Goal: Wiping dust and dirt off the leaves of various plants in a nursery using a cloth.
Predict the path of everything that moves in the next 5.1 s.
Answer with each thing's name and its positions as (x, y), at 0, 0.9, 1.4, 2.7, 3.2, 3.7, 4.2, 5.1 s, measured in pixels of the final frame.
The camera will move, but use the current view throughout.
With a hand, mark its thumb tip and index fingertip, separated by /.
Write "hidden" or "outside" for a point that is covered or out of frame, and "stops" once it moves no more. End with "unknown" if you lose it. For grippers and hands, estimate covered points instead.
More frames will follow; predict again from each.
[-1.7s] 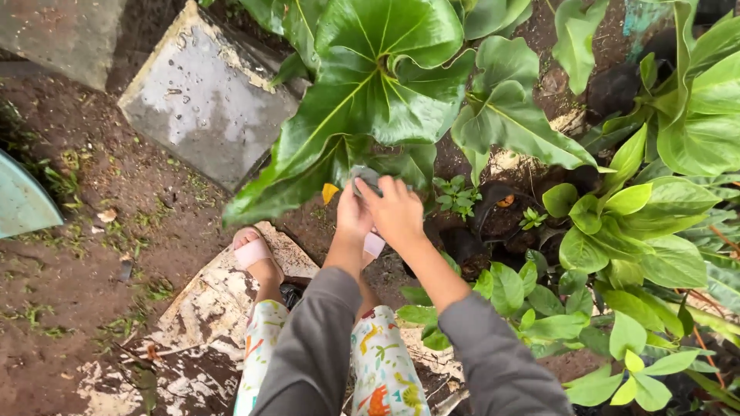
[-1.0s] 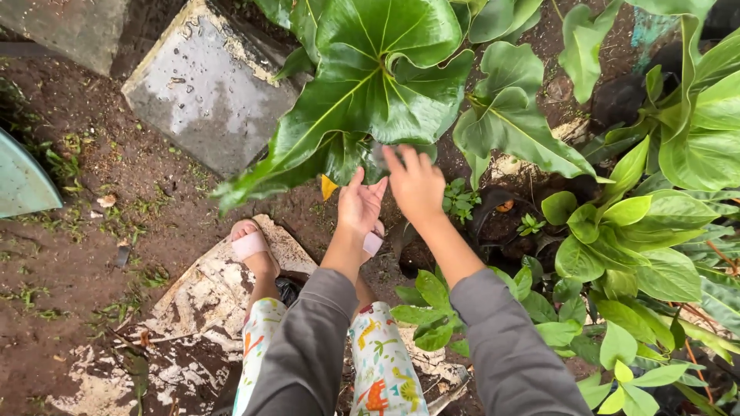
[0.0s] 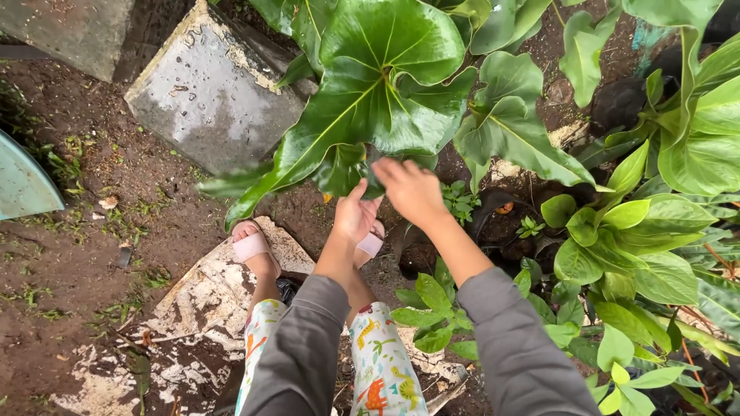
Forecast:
grey cleaning cloth: (377, 169) (522, 275) (495, 118) (495, 165) (509, 158) (506, 144) (496, 148) (501, 139)
left hand: (363, 179)/(371, 174) (487, 184)/(441, 159) (479, 119)/(463, 121) (518, 108)/(480, 117) (532, 109)/(529, 107) (532, 96)/(529, 111) (567, 84)/(544, 108) (463, 127)/(458, 132)
right hand: (390, 181)/(377, 166) (552, 266)/(545, 255) (496, 137)/(495, 119) (508, 143)/(500, 119) (527, 130)/(513, 125) (515, 129)/(499, 134) (524, 125)/(518, 123) (484, 162)/(492, 136)

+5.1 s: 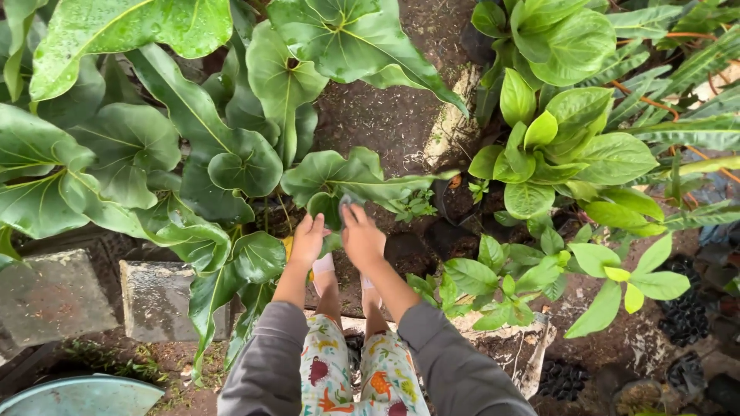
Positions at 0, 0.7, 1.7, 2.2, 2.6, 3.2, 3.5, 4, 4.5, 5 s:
grey cleaning cloth: (347, 206) (386, 196) (367, 197) (395, 221) (344, 211) (343, 212) (339, 222) (341, 227) (365, 235) (352, 200)
left hand: (319, 215)/(323, 214) (315, 212)/(320, 219) (329, 207)/(350, 207) (336, 206)/(334, 222) (316, 218)/(345, 218) (329, 234)/(356, 225) (328, 251)/(346, 226) (329, 254)/(343, 227) (330, 243)/(340, 217) (373, 222)/(365, 209)
right hand: (345, 231)/(341, 208) (380, 224)/(387, 193) (378, 213)/(371, 195) (400, 227)/(403, 199) (357, 207)/(351, 213) (355, 207)/(339, 209) (348, 220)/(332, 221) (356, 221)/(333, 225) (387, 237)/(358, 238) (372, 190)/(345, 201)

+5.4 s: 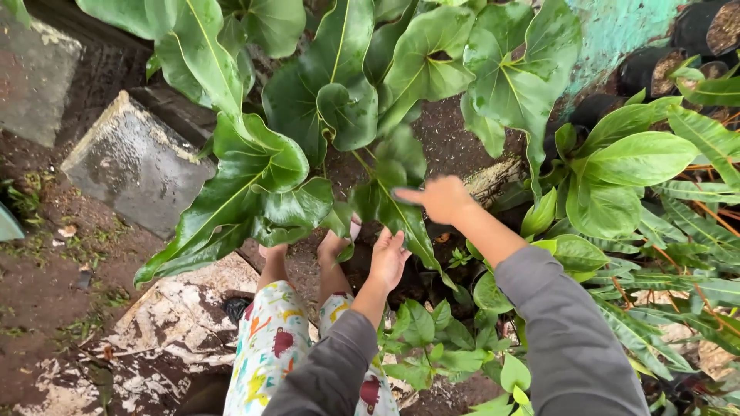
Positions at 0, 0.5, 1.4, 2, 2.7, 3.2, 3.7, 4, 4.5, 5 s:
grey cleaning cloth: (405, 195) (407, 187) (450, 224) (368, 212) (373, 203) (372, 209) (381, 206) (390, 205) (384, 213) (378, 221)
left hand: (399, 235)/(399, 222) (390, 239)/(390, 225) (362, 216)/(357, 209) (368, 176)/(363, 156) (402, 177)/(395, 181) (392, 165)/(388, 178) (373, 165)/(373, 170) (361, 164)/(366, 169) (376, 160)/(370, 165) (371, 163)/(371, 165)
right hand: (425, 201)/(398, 194) (422, 196)/(395, 183) (445, 225)/(433, 187) (392, 195)/(395, 176) (389, 184)/(395, 180) (385, 193)/(394, 173) (384, 211)/(395, 180) (394, 203)/(412, 164) (392, 197)/(400, 150) (390, 191)/(394, 153)

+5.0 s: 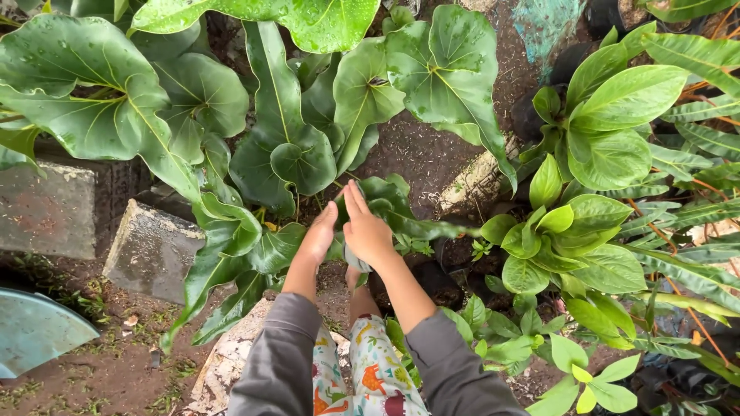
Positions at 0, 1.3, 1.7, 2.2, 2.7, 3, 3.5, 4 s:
grey cleaning cloth: (354, 252) (344, 233) (383, 287) (453, 321) (558, 345) (662, 411) outside outside
left hand: (334, 203)/(340, 202) (313, 198)/(340, 201) (326, 220)/(330, 217) (218, 385)/(227, 357) outside outside outside outside
right hand: (355, 222)/(350, 187) (345, 231)/(337, 200) (396, 278)/(387, 243) (491, 321)/(470, 297) (607, 367)/(585, 341) outside outside outside

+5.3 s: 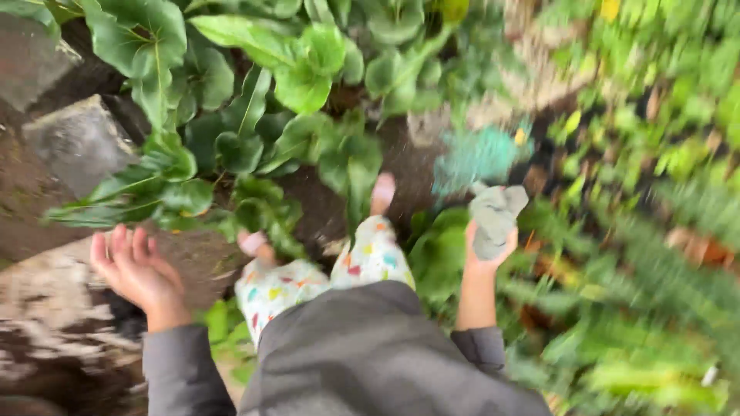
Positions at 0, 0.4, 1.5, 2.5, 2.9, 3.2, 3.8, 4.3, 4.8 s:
grey cleaning cloth: (495, 216) (489, 157) (349, 202) (353, 211) (347, 167) (353, 185) (381, 193) (345, 151) (338, 155)
left hand: (124, 246)/(104, 238) (324, 218)/(318, 216) (325, 216)/(345, 195) (328, 218)/(342, 200) (361, 210)/(345, 196) (359, 214)/(343, 198) (350, 186)/(342, 178) (317, 167)/(332, 154) (311, 171)/(325, 156)
right hand: (486, 222)/(478, 207) (500, 142)/(483, 142) (364, 210)/(346, 202) (372, 218)/(347, 215) (369, 175)/(346, 167) (373, 196)/(350, 185) (380, 190)/(359, 176) (353, 178)/(332, 162) (352, 169)/(326, 164)

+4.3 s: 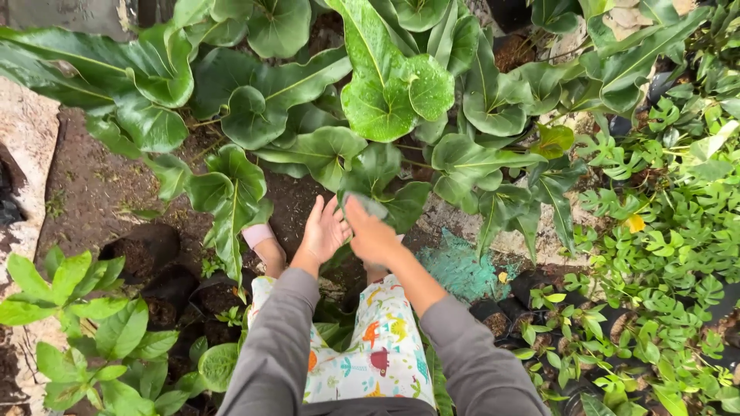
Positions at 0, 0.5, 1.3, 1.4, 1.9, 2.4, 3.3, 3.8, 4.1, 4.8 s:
grey cleaning cloth: (365, 206) (354, 203) (364, 239) (363, 243) (374, 218) (382, 208) (395, 202) (396, 210) (386, 226) (400, 213)
left hand: (320, 196)/(344, 192) (310, 195)/(336, 189) (330, 195)/(349, 188) (330, 195)/(348, 189) (351, 203)/(364, 204) (366, 184)/(384, 188) (366, 193)/(386, 193) (387, 265)/(387, 252) (386, 238)/(388, 222) (361, 199)/(384, 180)
right hand: (353, 242)/(343, 206) (358, 229)/(334, 202) (356, 235)/(358, 204) (355, 242)/(354, 208) (378, 245)/(368, 218) (396, 239)/(379, 209) (391, 223)/(381, 199) (385, 222)/(380, 206) (392, 241)/(377, 219) (410, 226)/(389, 214)

